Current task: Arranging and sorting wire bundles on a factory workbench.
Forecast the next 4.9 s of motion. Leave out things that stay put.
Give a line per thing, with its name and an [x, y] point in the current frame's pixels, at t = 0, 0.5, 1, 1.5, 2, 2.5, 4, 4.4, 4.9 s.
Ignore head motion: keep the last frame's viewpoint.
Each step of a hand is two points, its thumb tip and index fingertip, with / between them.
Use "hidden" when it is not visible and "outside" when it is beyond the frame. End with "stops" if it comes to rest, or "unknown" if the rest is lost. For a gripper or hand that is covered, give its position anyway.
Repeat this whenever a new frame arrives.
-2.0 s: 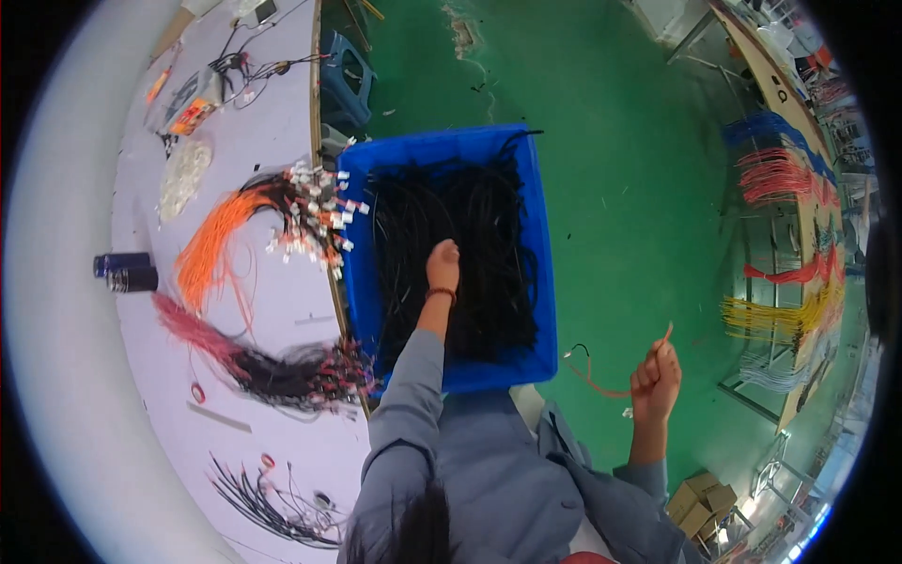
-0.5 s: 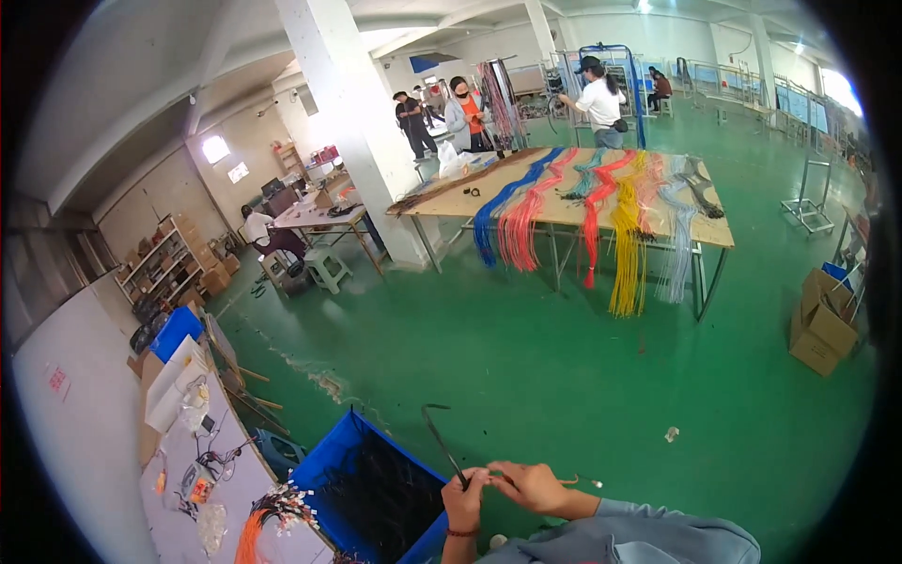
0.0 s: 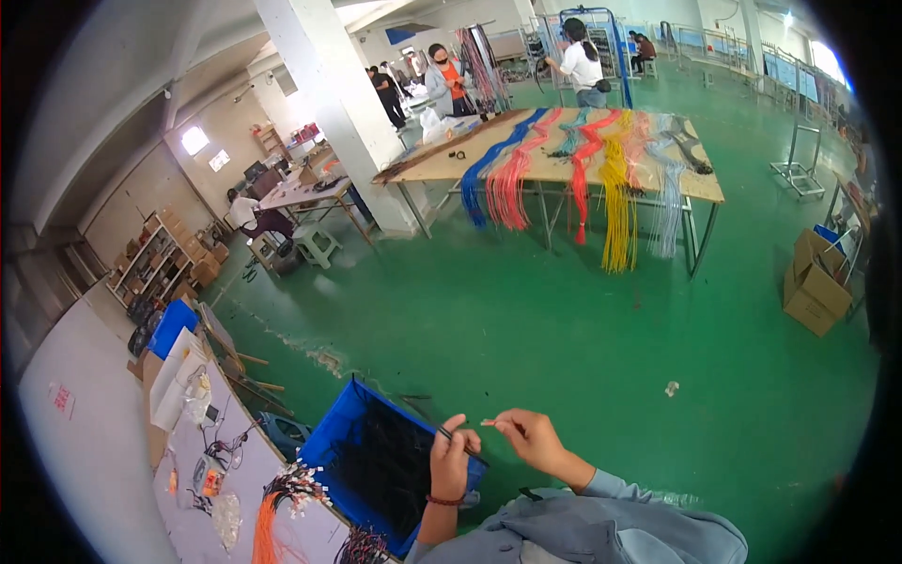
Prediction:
black sleeve tube: [443, 431] [398, 447] [413, 475] [403, 477] [398, 483] [373, 474] [384, 481] [398, 486] [339, 478]
orange and pink wires with connectors: [492, 423] [474, 453] [462, 476] [479, 477] [479, 485] [482, 498] [479, 483] [493, 500] [453, 478]
left hand: [457, 432]/[463, 417] [412, 451]/[429, 443] [444, 472]/[449, 464] [430, 475]/[434, 460] [434, 481]/[438, 465] [434, 480]/[439, 463] [458, 478]/[461, 469] [477, 477]/[476, 471] [403, 463]/[400, 459]
right hand: [499, 429]/[497, 425] [472, 457]/[471, 451] [464, 478]/[461, 476] [476, 480]/[477, 475] [477, 487]/[477, 482] [469, 491]/[470, 486] [477, 473]/[474, 472] [479, 454]/[475, 433] [469, 484]/[465, 486]

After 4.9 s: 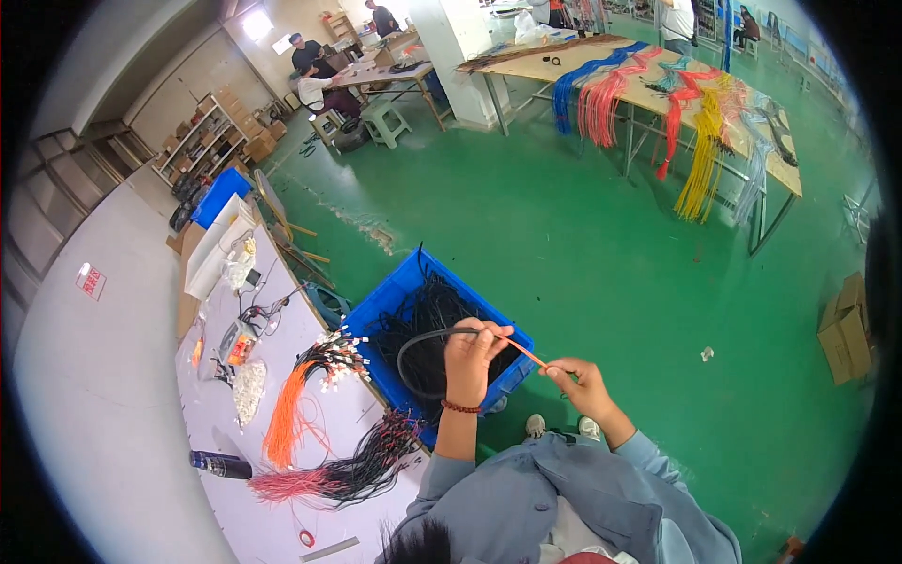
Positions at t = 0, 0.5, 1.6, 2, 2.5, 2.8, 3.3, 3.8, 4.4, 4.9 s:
black sleeve tube: [411, 341] [410, 343] [430, 321] [443, 320] [464, 321] [479, 310] [470, 339] [442, 378] [363, 469] outside
orange and pink wires with connectors: [537, 361] [534, 364] [526, 326] [533, 319] [544, 341] [564, 345] [557, 366] [546, 390] [455, 497] outside
left hand: [489, 334]/[486, 328] [479, 335]/[475, 329] [500, 315]/[503, 311] [510, 309]/[517, 307] [472, 314]/[478, 298] [497, 307]/[510, 292] [489, 342]/[499, 321] [474, 388]/[475, 366] [382, 516]/[374, 490] outside
right hand: [549, 372]/[542, 374] [545, 373]/[536, 375] [534, 330]/[526, 327] [538, 322]/[527, 313] [553, 347]/[546, 346] [569, 351]/[565, 359] [562, 369]/[560, 368] [557, 382]/[552, 388] [469, 484]/[466, 484] outside

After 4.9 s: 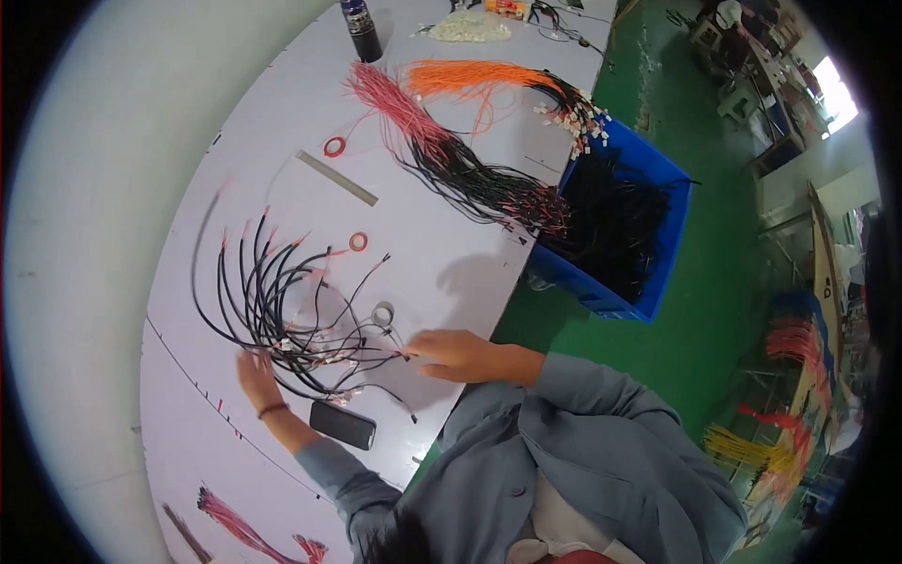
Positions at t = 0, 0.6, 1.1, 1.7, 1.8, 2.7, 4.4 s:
black sleeve tube: [199, 303] [224, 306] stops
pink and orange wires with black ends: hidden [484, 168] [499, 152] [510, 136] [510, 142] [525, 137] [572, 241]
left hand: [240, 363]/[235, 359] [520, 190]/[520, 181] [534, 201]/[535, 189] [534, 202]/[534, 192] [535, 203]/[534, 193] [541, 182]/[537, 180] [450, 155]/[447, 163]
right hand: [423, 374]/[404, 349] [541, 185]/[543, 185] [542, 154]/[544, 157] [569, 108]/[571, 107] [567, 114]/[572, 113] [550, 136]/[550, 143] [671, 344]/[662, 340]

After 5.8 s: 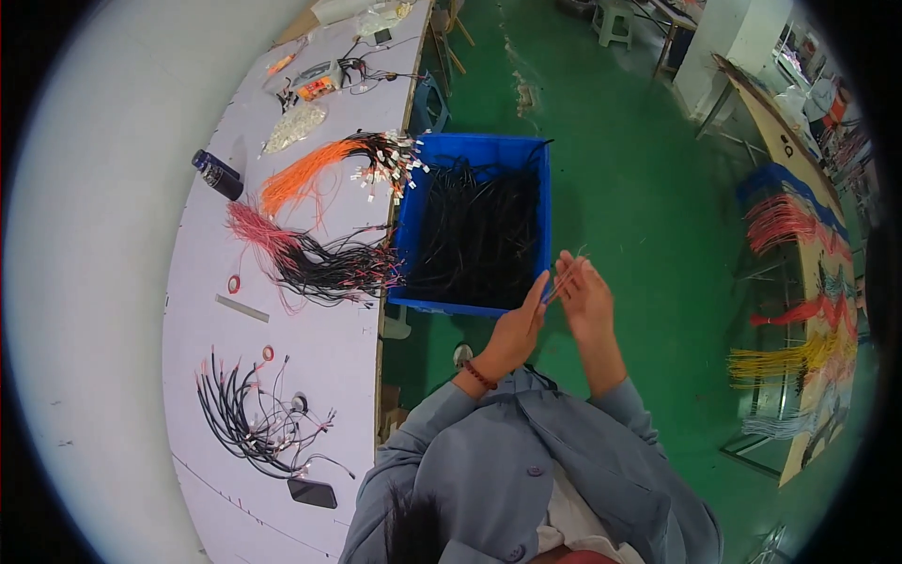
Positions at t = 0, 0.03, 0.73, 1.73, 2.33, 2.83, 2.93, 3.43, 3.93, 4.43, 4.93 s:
pink and orange wires with black ends: [554, 292] [555, 294] [558, 289] [553, 248] [595, 326] [590, 317] [584, 319] [601, 391] [627, 405] [653, 418] [618, 389]
black sleeve tube: hidden hidden hidden [528, 206] [578, 289] [563, 288] [560, 291] [560, 294] [608, 338] [656, 387] [636, 369]
left hand: [542, 308]/[543, 277] [543, 312]/[543, 279] [472, 220]/[477, 216] [518, 232]/[528, 223] [593, 318]/[594, 318] [576, 316]/[578, 316] [573, 316]/[574, 320] [562, 317]/[549, 331] [566, 325]/[559, 338] [671, 386]/[678, 382] [667, 354]/[674, 349]
right hand: [587, 263]/[576, 261] [593, 259]/[582, 256] [605, 243]/[598, 243] [565, 248]/[560, 249] [599, 332]/[594, 331] [599, 325]/[593, 315] [592, 325]/[590, 313] [564, 350]/[576, 322] [569, 364]/[580, 341] [647, 425]/[646, 415] [609, 396]/[595, 394]

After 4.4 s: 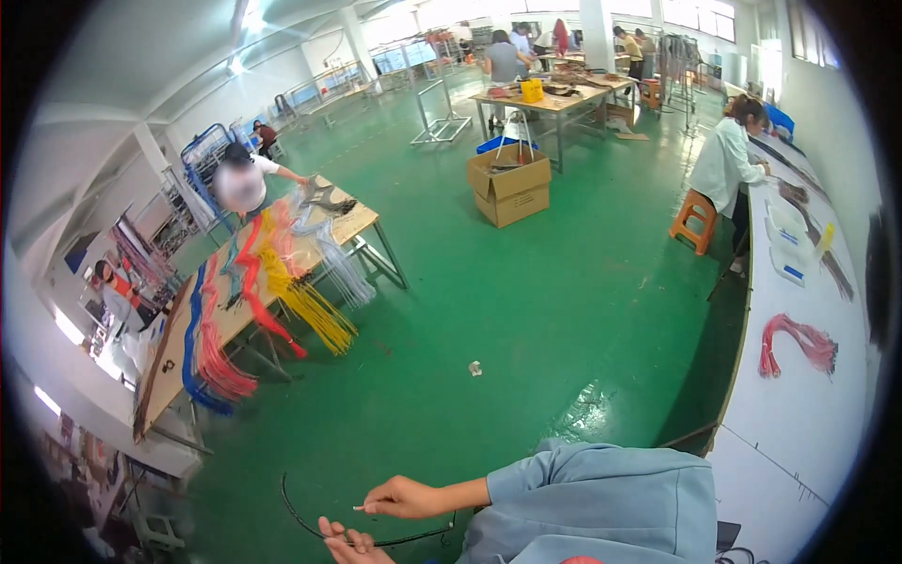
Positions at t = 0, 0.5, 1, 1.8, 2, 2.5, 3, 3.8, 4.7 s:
pink and orange wires with black ends: [365, 508] [367, 555] [350, 531] [350, 545] [348, 546] [356, 544] [363, 546] [373, 554] [378, 537]
black sleeve tube: [338, 540] [344, 555] outside outside outside outside outside outside outside
left hand: [325, 538]/[326, 519] [315, 548]/[314, 531] outside/[322, 553] outside/[331, 555] outside/[333, 555] [341, 559]/[334, 553] [342, 560]/[332, 553] [352, 561]/[338, 550] [348, 557]/[342, 550]
right hand: [371, 512]/[370, 511] [375, 559]/[385, 563] [354, 533]/[355, 534] [357, 547]/[355, 546] [357, 549]/[353, 546] [359, 550]/[361, 547] [364, 552]/[373, 548] [375, 552]/[380, 555] [370, 549]/[368, 548]

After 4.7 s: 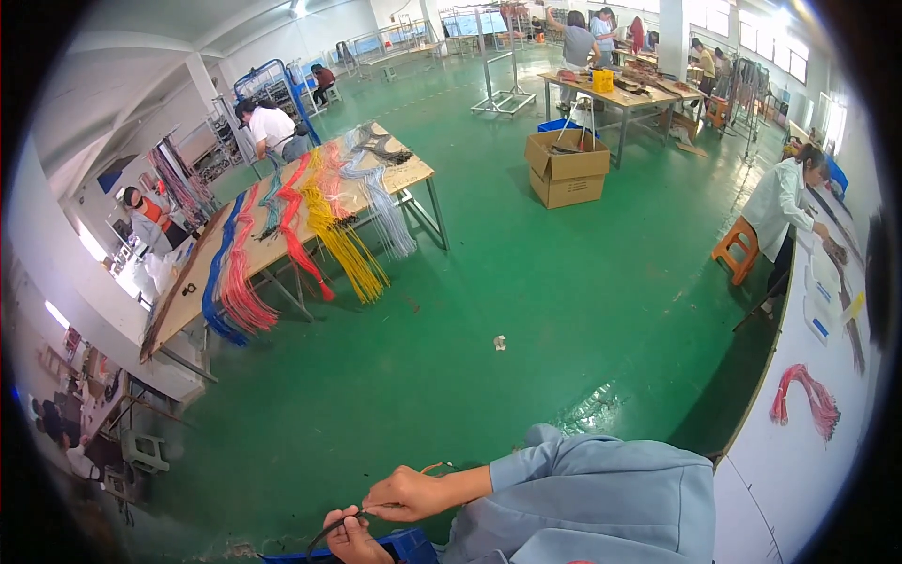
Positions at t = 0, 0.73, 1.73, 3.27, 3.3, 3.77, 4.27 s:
pink and orange wires with black ends: [388, 501] [383, 503] [419, 474] hidden hidden [356, 519] [355, 520]
black sleeve tube: [314, 543] [300, 539] [317, 542] [335, 541] [335, 540] [292, 545] [298, 547]
left hand: [349, 516]/[344, 508] [353, 517]/[350, 509] [348, 513]/[352, 508] [373, 498]/[376, 500] [373, 497]/[375, 499] [298, 530]/[301, 530] [315, 528]/[309, 522]
right hand: [377, 512]/[374, 510] [377, 510]/[373, 508] [373, 514]/[372, 509] [353, 479]/[343, 458] [352, 478]/[344, 460] [389, 509]/[386, 515] [375, 509]/[382, 519]

